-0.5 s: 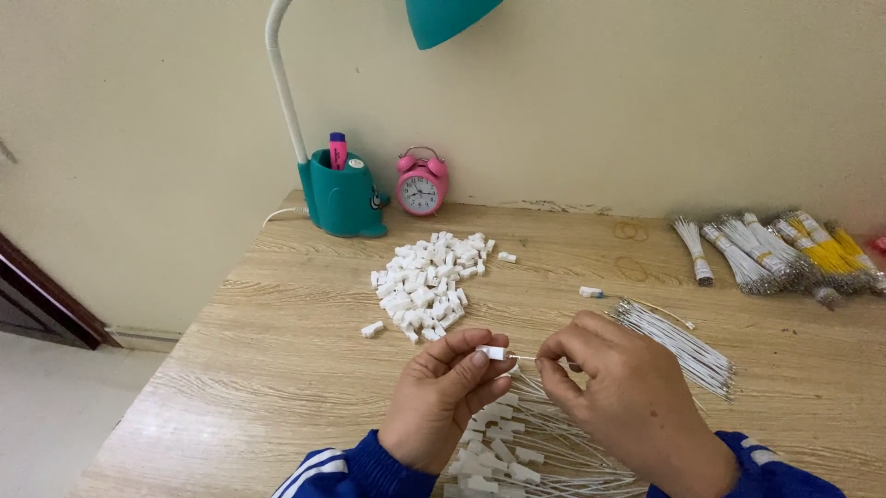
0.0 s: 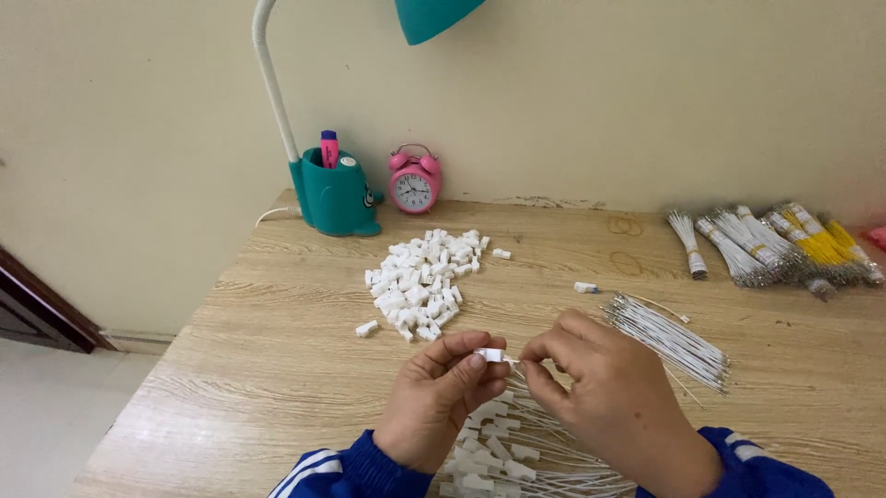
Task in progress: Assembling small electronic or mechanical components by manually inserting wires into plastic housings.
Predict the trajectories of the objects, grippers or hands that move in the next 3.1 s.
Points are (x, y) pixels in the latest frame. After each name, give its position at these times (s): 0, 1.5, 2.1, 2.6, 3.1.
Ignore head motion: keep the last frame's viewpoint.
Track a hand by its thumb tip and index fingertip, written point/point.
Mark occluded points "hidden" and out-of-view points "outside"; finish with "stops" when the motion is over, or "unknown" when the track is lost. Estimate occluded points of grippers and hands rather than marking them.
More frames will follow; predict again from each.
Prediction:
small white plastic housing: (491, 356) (496, 391) hidden hidden hidden
thin white wire: (518, 361) (515, 392) hidden hidden hidden
small white plastic housing: (365, 329) hidden hidden hidden (447, 332)
left hand: (482, 361)/(488, 342) (427, 332)/(430, 311) (360, 338)/(371, 323) (400, 328)/(411, 301) (441, 341)/(445, 317)
right hand: (524, 360)/(528, 364) (519, 390)/(522, 394) (658, 326)/(657, 334) (642, 334)/(649, 344) (653, 306)/(654, 311)

